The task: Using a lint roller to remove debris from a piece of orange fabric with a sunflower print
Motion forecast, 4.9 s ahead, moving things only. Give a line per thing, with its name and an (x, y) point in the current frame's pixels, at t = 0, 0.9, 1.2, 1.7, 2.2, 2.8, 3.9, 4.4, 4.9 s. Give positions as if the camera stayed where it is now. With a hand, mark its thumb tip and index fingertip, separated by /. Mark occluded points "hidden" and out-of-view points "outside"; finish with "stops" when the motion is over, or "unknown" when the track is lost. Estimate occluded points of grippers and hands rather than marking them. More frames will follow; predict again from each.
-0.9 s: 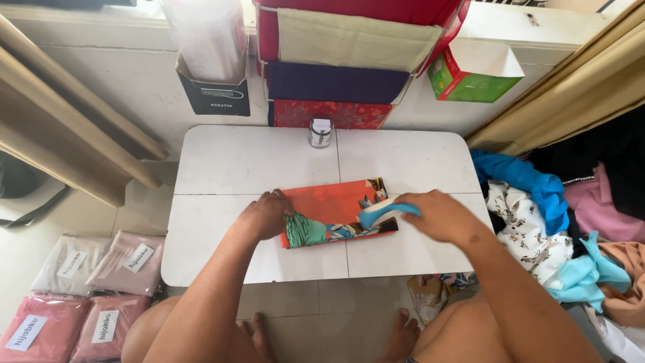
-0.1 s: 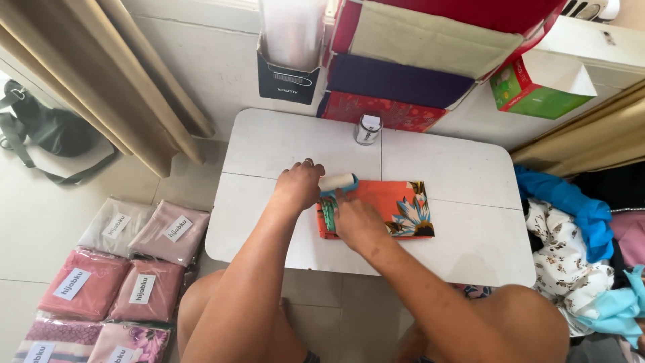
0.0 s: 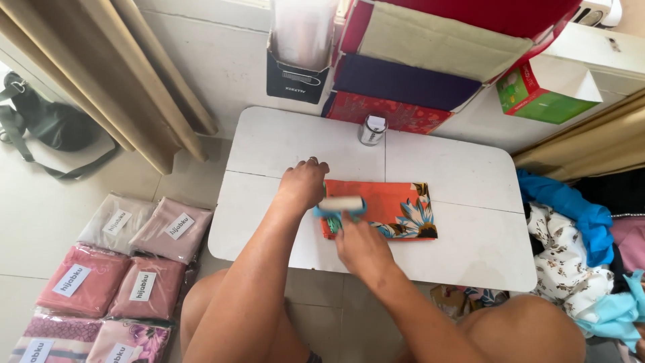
blue lint roller: (341, 208) (347, 187) (341, 238) (403, 228) (449, 223) (421, 211) (565, 102) stops
orange sunflower-print fabric: (381, 210) (381, 210) (381, 210) (381, 210) (381, 210) (381, 210) (381, 210) (383, 222) (404, 183)
left hand: (316, 183)/(324, 173) (325, 182)/(333, 170) (333, 196)/(341, 183) (328, 228)/(337, 201) (333, 212)/(335, 205) (331, 218)/(335, 204) (344, 195)/(352, 189) (339, 211)/(352, 198) (350, 203)/(360, 190)
right hand: (343, 232)/(346, 217) (338, 212)/(344, 193) (341, 268)/(343, 244) (439, 237)/(418, 228) (483, 231)/(466, 220) (433, 224)/(432, 217) (469, 130)/(504, 76) (420, 221)/(414, 208) (454, 213)/(455, 204)

